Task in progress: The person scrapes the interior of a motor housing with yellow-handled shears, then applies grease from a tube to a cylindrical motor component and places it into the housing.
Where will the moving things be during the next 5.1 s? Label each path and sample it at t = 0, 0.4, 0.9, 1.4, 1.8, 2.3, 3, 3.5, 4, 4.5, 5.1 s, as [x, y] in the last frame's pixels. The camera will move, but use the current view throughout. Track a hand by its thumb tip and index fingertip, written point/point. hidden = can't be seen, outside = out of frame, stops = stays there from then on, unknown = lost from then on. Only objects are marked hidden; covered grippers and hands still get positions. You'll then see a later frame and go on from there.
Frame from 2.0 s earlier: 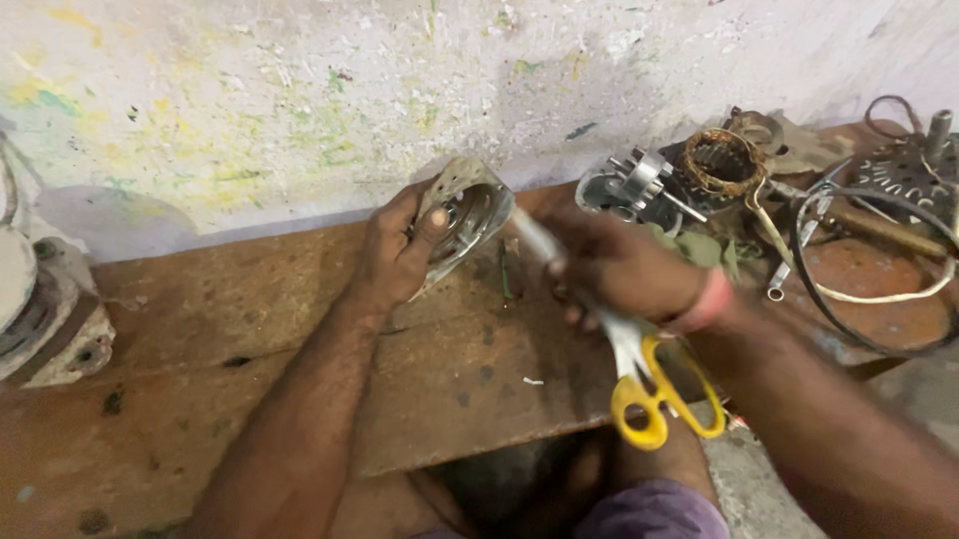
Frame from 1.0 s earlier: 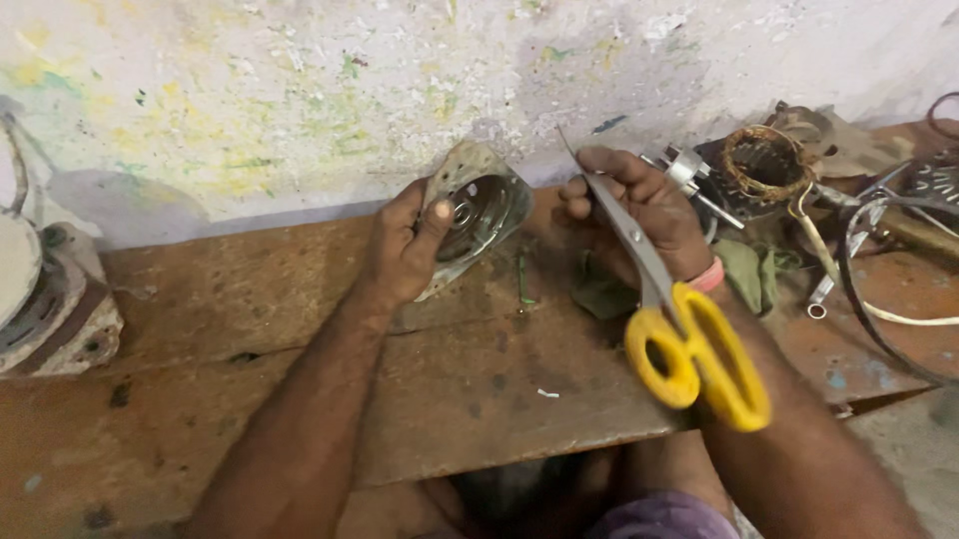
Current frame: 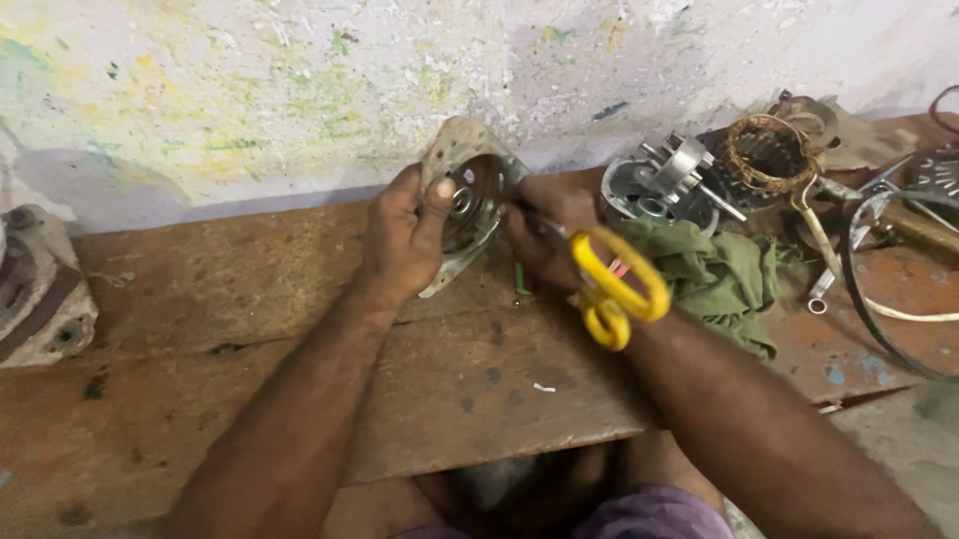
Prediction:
yellow-handled shears: [592, 269] [584, 281] [600, 249] [609, 241] [608, 241] [564, 284] [555, 320] [560, 320] [576, 306] [607, 263] [574, 294]
left hand: [449, 185]/[461, 184] [460, 188]/[464, 175] [457, 187]/[452, 192] [455, 189]/[454, 177] [457, 194]/[456, 185] [452, 194]/[454, 182] [441, 179]/[447, 156] [442, 177]/[444, 157] [450, 180]/[450, 158] [446, 184]/[450, 163] [452, 187]/[448, 172]
right hand: [500, 213]/[501, 212] [495, 227]/[497, 220] [491, 236]/[487, 238] [501, 219]/[503, 211] [501, 217]/[507, 212] [495, 234]/[489, 220] [491, 256]/[475, 237] [494, 235]/[496, 255] [501, 257]/[489, 234] [513, 225]/[511, 208] [486, 241]/[481, 233]

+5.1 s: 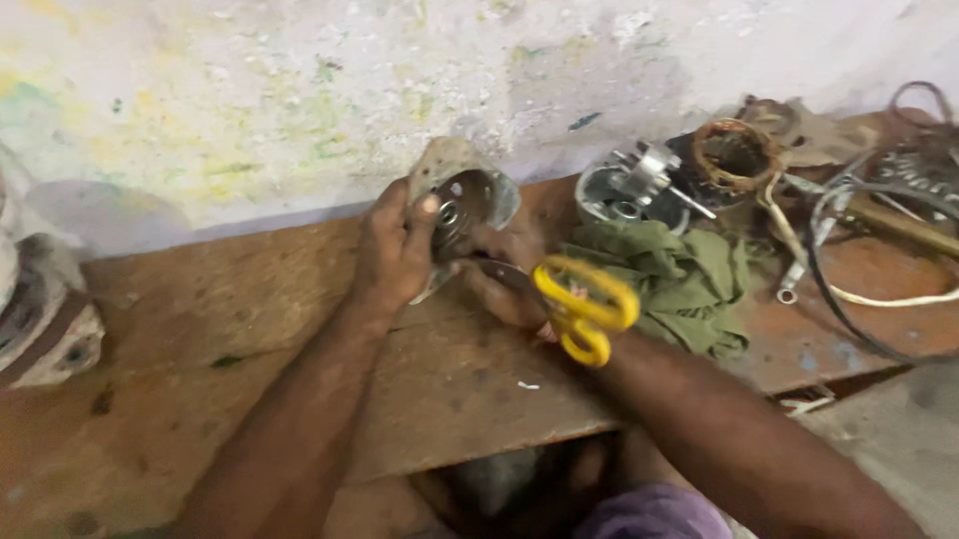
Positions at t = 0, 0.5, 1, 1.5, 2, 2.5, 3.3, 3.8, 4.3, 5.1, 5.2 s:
yellow-handled shears: [554, 293] [573, 252] [535, 317] [503, 337] [509, 339] [531, 334] [537, 339] [523, 330] [545, 309] [570, 285] [567, 287]
triangular metal motor housing: [457, 211] [459, 210] [443, 214] [446, 211] [441, 214] [424, 224] [425, 224] [421, 223] [428, 224] [425, 237] [429, 237]
left hand: [430, 197]/[428, 184] [436, 203]/[434, 189] [410, 194]/[411, 179] [413, 189]/[411, 175] [399, 185]/[404, 178] [371, 199]/[376, 192] [373, 198]/[372, 190] [370, 199]/[373, 192] [374, 198]/[372, 195] [375, 215]/[345, 189] [364, 205]/[326, 176]
right hand: [468, 247]/[463, 240] [464, 243]/[457, 242] [465, 277]/[450, 261] [468, 282]/[459, 252] [460, 289]/[449, 266] [465, 286]/[459, 267] [474, 286]/[473, 271] [477, 269]/[458, 246] [473, 283]/[466, 262] [485, 254]/[476, 236] [488, 256]/[477, 239]

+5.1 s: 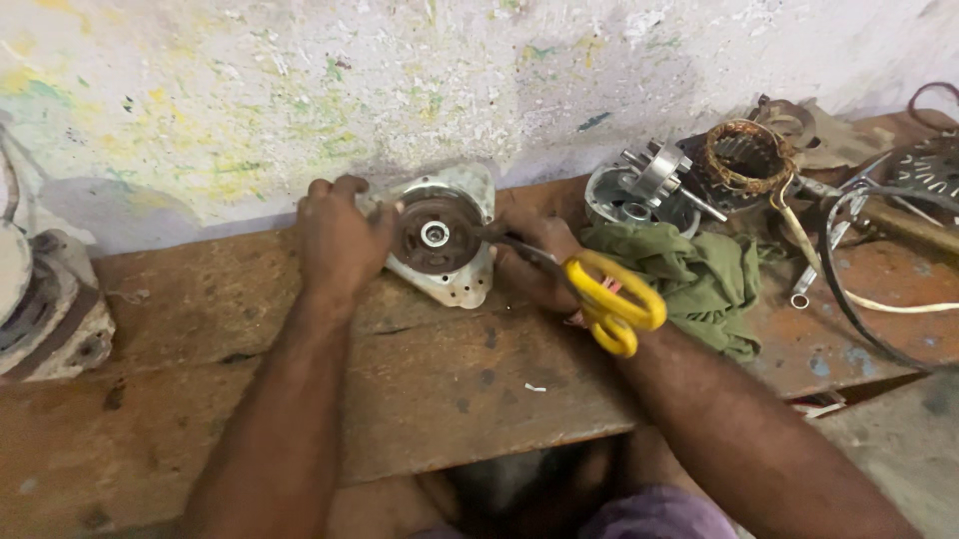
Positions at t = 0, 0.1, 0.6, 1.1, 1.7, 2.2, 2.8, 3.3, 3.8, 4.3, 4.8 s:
yellow-handled shears: [581, 284] [579, 287] [574, 282] [580, 285] [575, 274] [583, 276] [581, 274] [570, 273] [571, 278] [582, 268] [629, 254]
triangular metal motor housing: [436, 234] [440, 233] [440, 233] [440, 233] [440, 233] [440, 233] [440, 233] [440, 233] [440, 233] [448, 240] [460, 207]
motor with round grey pulley and wires: [40, 299] [40, 299] [40, 299] [48, 294] [37, 291] [292, 281] [298, 268] [287, 261] [270, 214] [251, 224] [251, 224]
left hand: [386, 212]/[356, 185] [375, 201]/[338, 172] [124, 257]/[48, 255] [89, 270]/[26, 278] [79, 273]/[40, 291] [308, 258]/[176, 136] [424, 286]/[384, 234] [317, 279]/[270, 178] [378, 278]/[344, 176] [424, 204]/[405, 187] [422, 187]/[400, 176]
right hand: [495, 252]/[487, 234] [498, 254]/[487, 236] [500, 251]/[491, 216] [502, 255]/[491, 239] [500, 249]/[490, 233] [505, 250]/[492, 230] [498, 237]/[490, 226] [496, 239]/[489, 227] [495, 243]/[494, 225] [499, 237]/[490, 225] [525, 209]/[512, 195]

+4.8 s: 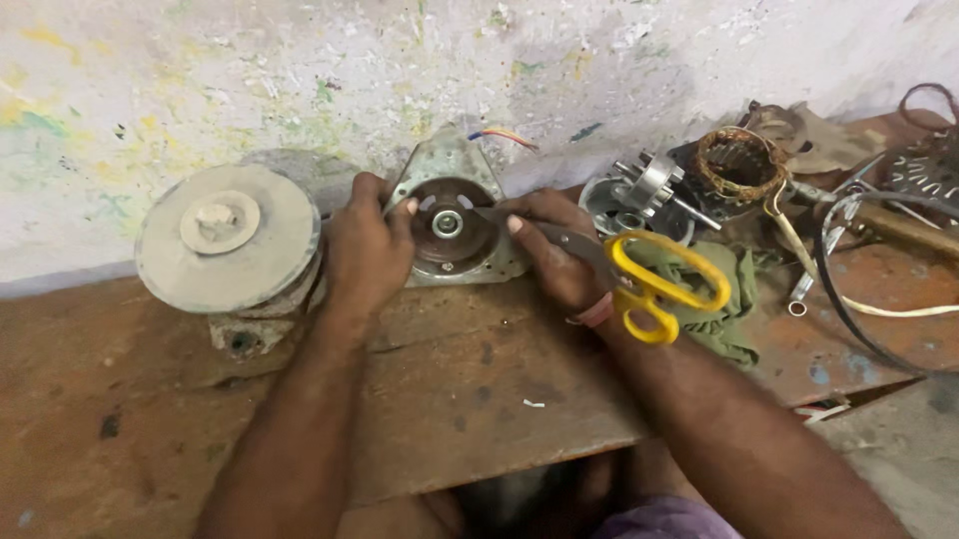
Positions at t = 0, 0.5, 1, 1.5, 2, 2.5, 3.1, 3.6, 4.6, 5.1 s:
yellow-handled shears: [617, 266] [611, 269] [582, 287] [576, 297] [556, 309] [573, 302] [586, 287] [573, 293] [581, 294] [593, 272]
left hand: [409, 202]/[387, 193] [412, 200]/[394, 207] [431, 213]/[410, 163] [413, 222]/[396, 166] [413, 224]/[397, 170] [417, 222]/[395, 176] [409, 221]/[396, 171] [412, 220]/[392, 169] [422, 228]/[386, 166] [438, 218]/[422, 181]
right hand: [511, 223]/[499, 209] [509, 216]/[497, 207] [495, 232]/[488, 217] [493, 250]/[486, 244] [486, 238]/[482, 216] [483, 267]/[475, 254] [492, 227]/[491, 214] [482, 263]/[481, 254] [489, 266]/[486, 252] [507, 220]/[511, 207]

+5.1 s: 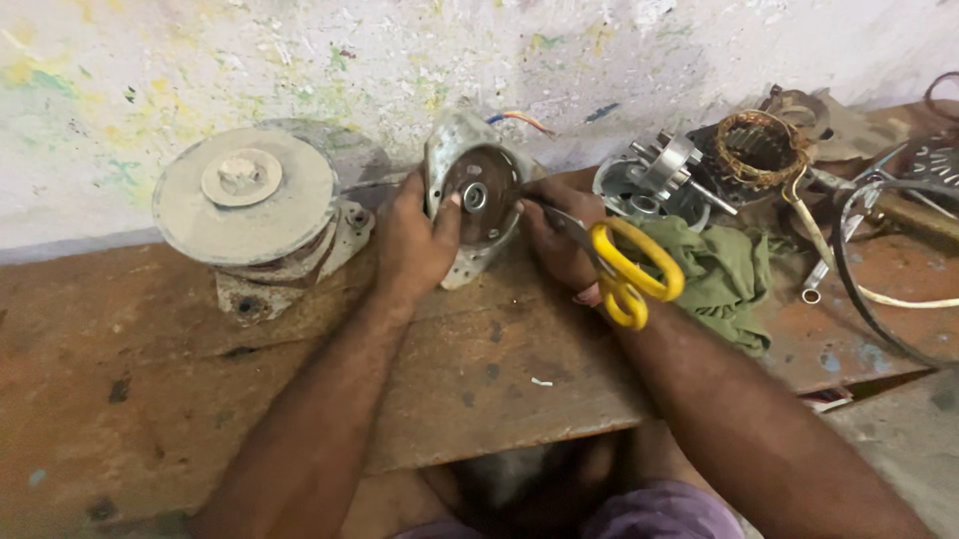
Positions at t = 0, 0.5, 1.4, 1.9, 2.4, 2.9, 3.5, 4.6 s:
yellow-handled shears: [607, 255] [600, 250] [600, 252] [594, 258] [575, 280] [628, 254] [616, 290] [607, 277]
left hand: [452, 196]/[437, 159] [449, 196]/[434, 166] [450, 201]/[431, 169] [451, 199]/[430, 167] [470, 165]/[423, 121] [459, 158]/[443, 138] [453, 209]/[442, 158] [440, 193]/[464, 126]
right hand: [523, 200]/[526, 187] [507, 218]/[502, 214] [510, 220]/[507, 222] [499, 230]/[498, 230] [497, 244]/[495, 234] [524, 215]/[527, 211] [507, 239]/[500, 227] [513, 218]/[508, 208]

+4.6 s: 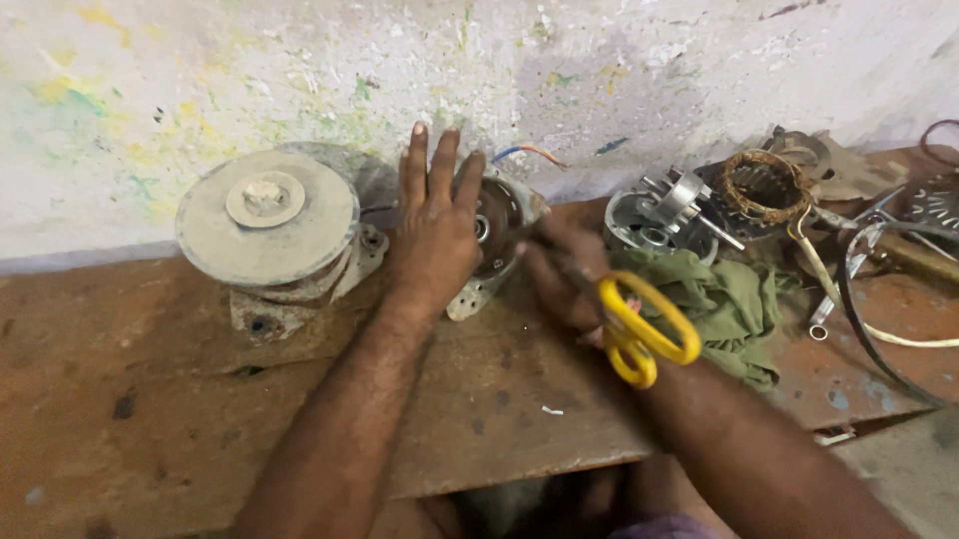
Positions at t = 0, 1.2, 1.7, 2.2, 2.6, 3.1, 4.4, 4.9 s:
yellow-handled shears: [617, 307] [579, 286] [557, 292] [563, 287] [617, 241] [594, 256] [606, 229] [594, 238]
triangular metal motor housing: [493, 232] [481, 257] [477, 253] [479, 252] [484, 256] [490, 264] stops
left hand: [453, 217]/[481, 155] [498, 275]/[492, 199] [467, 268]/[490, 202] [472, 263]/[482, 199] [490, 277]/[482, 184] [492, 287]/[487, 206] stops
right hand: [525, 246]/[521, 235] [518, 259]/[517, 237] [511, 253]/[509, 240] [513, 264]/[510, 254] [536, 272]/[518, 242] [526, 258]/[513, 238] [523, 256]/[519, 244] [518, 253]/[516, 241]

